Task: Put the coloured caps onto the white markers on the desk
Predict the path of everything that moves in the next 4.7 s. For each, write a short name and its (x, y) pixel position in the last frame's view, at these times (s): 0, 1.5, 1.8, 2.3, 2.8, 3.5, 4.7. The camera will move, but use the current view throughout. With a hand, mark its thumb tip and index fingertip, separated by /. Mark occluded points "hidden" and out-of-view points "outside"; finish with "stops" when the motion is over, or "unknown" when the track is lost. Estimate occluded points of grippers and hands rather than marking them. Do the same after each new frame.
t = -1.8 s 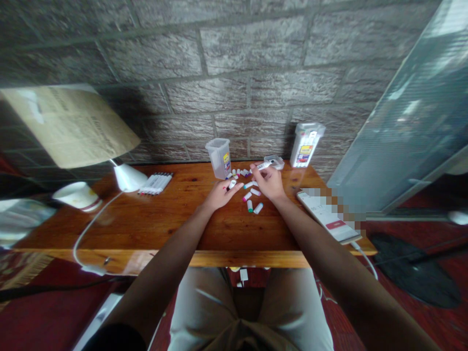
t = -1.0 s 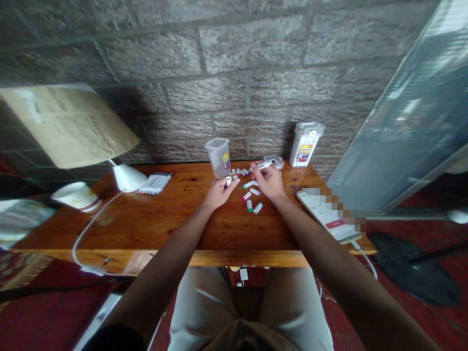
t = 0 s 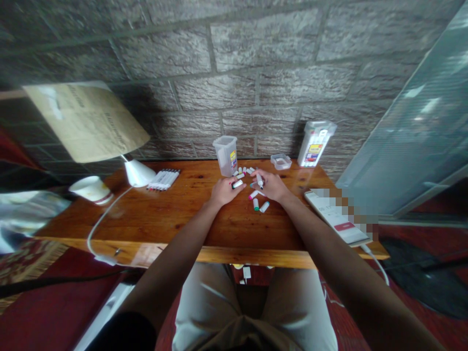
white marker: (260, 180) (259, 179) (269, 163) (269, 164) (265, 168) (264, 173) (276, 166)
green-tipped marker cap: (237, 184) (243, 182) stops
left hand: (245, 185)/(238, 189) (249, 187)/(248, 182) (248, 185)/(247, 182) (246, 180)/(246, 177) (248, 182)/(247, 181) (248, 185)/(246, 182) (248, 183)/(242, 181)
right hand: (254, 187)/(250, 177) (247, 184)/(249, 176) (258, 163)/(258, 167) (259, 160)/(256, 170) (251, 170)/(251, 182) (245, 183)/(244, 180) (256, 164)/(257, 172)

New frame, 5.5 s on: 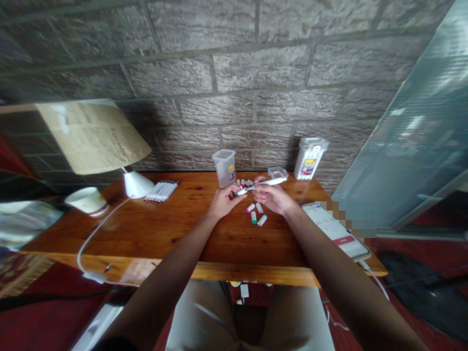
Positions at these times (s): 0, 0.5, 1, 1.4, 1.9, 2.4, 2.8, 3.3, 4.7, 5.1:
white marker: (271, 182) (270, 180) (263, 183) (257, 192) (252, 197) (257, 193) (257, 178) (242, 190) (237, 187) (237, 188)
green-tipped marker cap: (254, 218) (254, 218) (254, 218) (254, 218) (254, 218) (254, 218) (254, 218) (246, 221) (218, 235) (218, 235)
left hand: (246, 196)/(241, 194) (246, 195)/(240, 193) (245, 195)/(241, 194) (242, 194)/(239, 191) (237, 191)/(235, 184) (243, 195)/(242, 194) (250, 202)/(246, 201) (242, 190)/(243, 197) stops
right hand: (256, 189)/(257, 184) (255, 184)/(254, 179) (248, 187)/(248, 186) (244, 196)/(242, 190) (242, 198)/(235, 190) (242, 196)/(237, 191) (244, 190)/(248, 197) (238, 203)/(241, 204) (238, 202)/(241, 202) (238, 202)/(243, 205)

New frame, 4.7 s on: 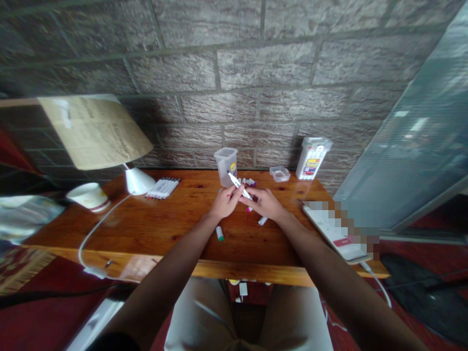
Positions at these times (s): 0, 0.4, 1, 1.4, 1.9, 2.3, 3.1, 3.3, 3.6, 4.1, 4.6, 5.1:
white marker: (239, 185) (239, 186) (242, 185) (253, 174) (257, 175) (264, 175) (239, 183) (231, 183) (222, 181) (227, 181) (230, 184) (238, 186)
green-tipped marker cap: hidden hidden hidden hidden hidden hidden hidden (238, 197) (227, 196) (230, 199) (231, 201) hidden
green-tipped marker cap: (219, 233) (219, 233) (219, 233) (219, 233) (219, 233) (219, 233) (219, 233) (219, 233) (220, 235) (244, 201) (253, 191) (256, 193)
pink-tipped marker cap: (250, 209) (250, 209) (250, 209) (250, 209) (250, 209) (250, 209) (250, 209) (231, 198) (204, 184) (180, 184) stops
left hand: (243, 188)/(244, 195) (242, 187)/(244, 192) (242, 187)/(243, 193) (241, 186)/(245, 189) (240, 186)/(245, 189) (241, 186)/(246, 189) (241, 185)/(241, 190) (231, 181)/(232, 186) (223, 177)/(225, 183) (229, 179)/(228, 185) (233, 181)/(233, 185) (242, 189)/(240, 191)
right hand: (240, 200)/(242, 201) (240, 200)/(244, 204) (242, 195)/(240, 192) (251, 181)/(248, 182) (259, 174)/(252, 180) (266, 169)/(259, 180) (242, 194)/(237, 184) (237, 200)/(235, 194) (216, 249)/(215, 236) (245, 201)/(241, 201) (257, 196)/(258, 198) (256, 201)/(254, 195)

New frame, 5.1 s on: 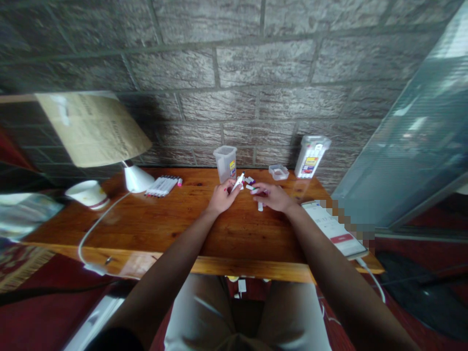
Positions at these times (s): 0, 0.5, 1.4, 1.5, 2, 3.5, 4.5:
white marker: (237, 184) (237, 185) (245, 189) (244, 189) (247, 191) (272, 191) (265, 194)
green-tipped marker cap: (255, 191) hidden hidden hidden (257, 187) (281, 180) (268, 183)
left hand: (241, 186)/(239, 189) (241, 188)/(239, 188) (247, 195)/(245, 192) (247, 195)/(245, 192) (249, 196)/(247, 195) (251, 198)/(244, 206) (250, 197)/(244, 205)
right hand: (254, 199)/(253, 192) (248, 210)/(248, 204) (254, 182)/(254, 181) (253, 183)/(253, 183) (246, 194)/(247, 192) (284, 165)/(271, 177) (269, 166)/(265, 191)

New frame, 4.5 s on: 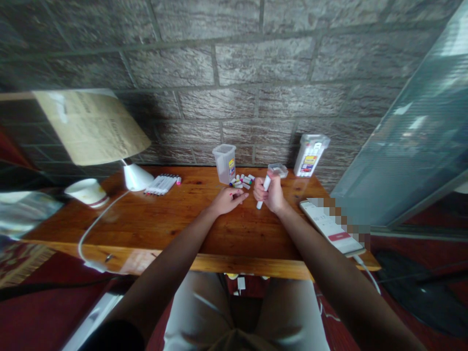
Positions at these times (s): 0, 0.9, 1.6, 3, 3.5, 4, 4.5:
white marker: (263, 192) (248, 182) (254, 186) (254, 187) (251, 186) (250, 181) (252, 177)
green-tipped marker cap: (260, 205) hidden (246, 202) (248, 200) (238, 196) (235, 188) (233, 180)
green-tipped marker cap: (267, 181) (244, 175) (261, 172) (259, 171) (263, 176) (264, 174) (268, 174)
pink-tipped marker cap: (178, 180) (178, 180) hidden (228, 186) hidden hidden hidden
left hand: (249, 196)/(242, 203) (239, 186)/(237, 192) (202, 181)/(189, 177) (226, 189)/(225, 190) (232, 189)/(232, 189) (232, 186)/(234, 183) (234, 182)/(233, 186)
right hand: (267, 164)/(264, 189) (244, 186)/(247, 196) (246, 186)/(248, 192) (247, 183)/(251, 184) (254, 176)/(255, 183) (254, 176)/(256, 182) (254, 176)/(253, 175)

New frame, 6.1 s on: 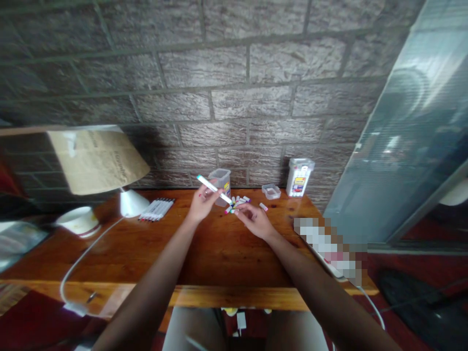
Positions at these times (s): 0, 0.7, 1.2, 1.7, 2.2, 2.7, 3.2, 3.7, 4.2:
white marker: (215, 190) (217, 179) (221, 187) stops
green-tipped marker cap: (203, 180) (215, 163) (218, 172) (221, 179) stops
white marker: hidden hidden hidden hidden (169, 209) (169, 209) (175, 208) (182, 208) (188, 207)
left hand: (224, 190)/(221, 181) (220, 168)/(217, 167) (224, 171)/(222, 172) (210, 182)/(208, 175) (214, 205)/(211, 213) (214, 205)/(212, 212) (193, 206)/(178, 204) (192, 206)/(183, 203) (193, 208)/(193, 204)
right hand: (236, 212)/(235, 210) (235, 217)/(235, 220) (235, 218)/(235, 220) (236, 219)/(236, 222) (236, 217)/(243, 227) (236, 218)/(242, 227) (236, 219)/(242, 227) (240, 214)/(243, 220) (241, 213)/(242, 218)

